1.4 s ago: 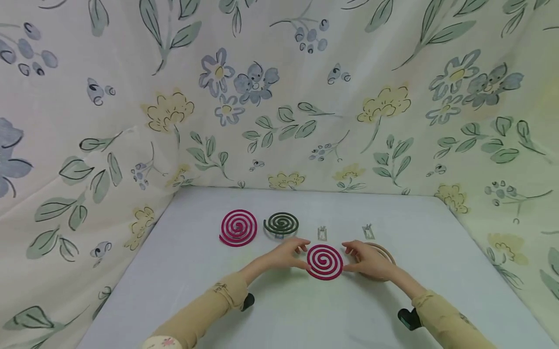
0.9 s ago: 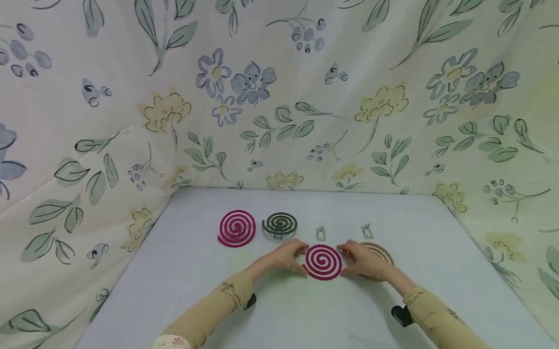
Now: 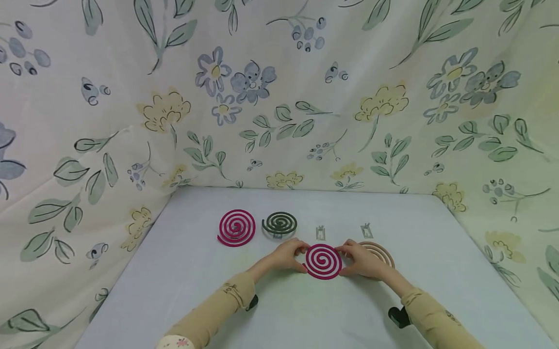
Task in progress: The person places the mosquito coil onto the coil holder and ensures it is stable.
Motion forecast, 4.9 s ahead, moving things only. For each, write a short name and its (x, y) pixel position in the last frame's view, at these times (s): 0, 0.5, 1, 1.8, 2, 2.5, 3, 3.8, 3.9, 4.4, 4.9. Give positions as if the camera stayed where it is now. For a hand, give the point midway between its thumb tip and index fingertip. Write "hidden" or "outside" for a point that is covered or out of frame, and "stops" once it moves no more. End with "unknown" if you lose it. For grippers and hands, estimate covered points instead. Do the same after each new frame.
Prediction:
magenta mosquito coil: (322, 262) (323, 262) (324, 258) (326, 236) (326, 230) (327, 225) stops
left hand: (308, 261) (309, 261) (310, 254) (308, 233) (306, 229) (311, 228) stops
right hand: (336, 264) (336, 264) (338, 263) (341, 239) (342, 235) (342, 230) (341, 230) (338, 230) stops

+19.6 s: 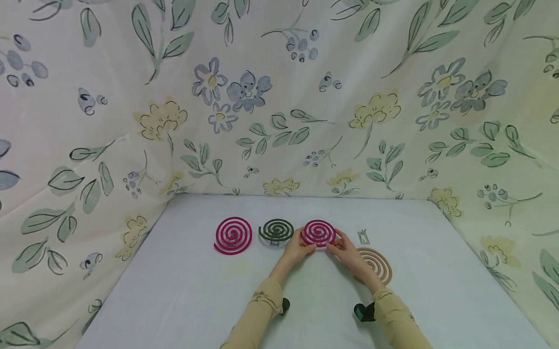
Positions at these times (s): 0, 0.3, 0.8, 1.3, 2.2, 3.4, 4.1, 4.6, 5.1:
left hand: (311, 238) (311, 238) (310, 238) (310, 238) (309, 237) (307, 238) (306, 240) (311, 254) (335, 263)
right hand: (331, 238) (330, 238) (331, 238) (331, 238) (331, 238) (331, 241) (334, 243) (333, 260) (355, 273)

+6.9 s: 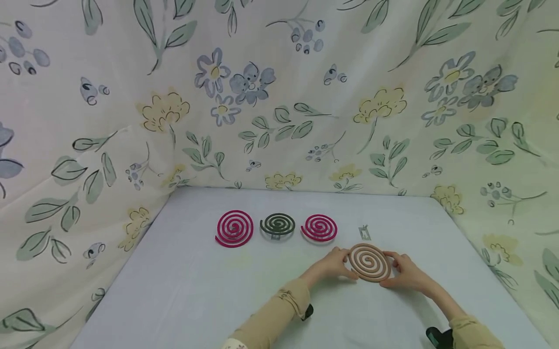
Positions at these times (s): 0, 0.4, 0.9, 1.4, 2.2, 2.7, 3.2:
tan mosquito coil: (369, 263) (370, 261) (367, 253) (372, 243) (369, 236) (370, 229) (369, 226)
left hand: (355, 268) (354, 264) (354, 258) (358, 247) (357, 243) (357, 236) (357, 234)
right hand: (383, 270) (382, 268) (382, 261) (389, 248) (386, 245) (387, 239) (384, 234)

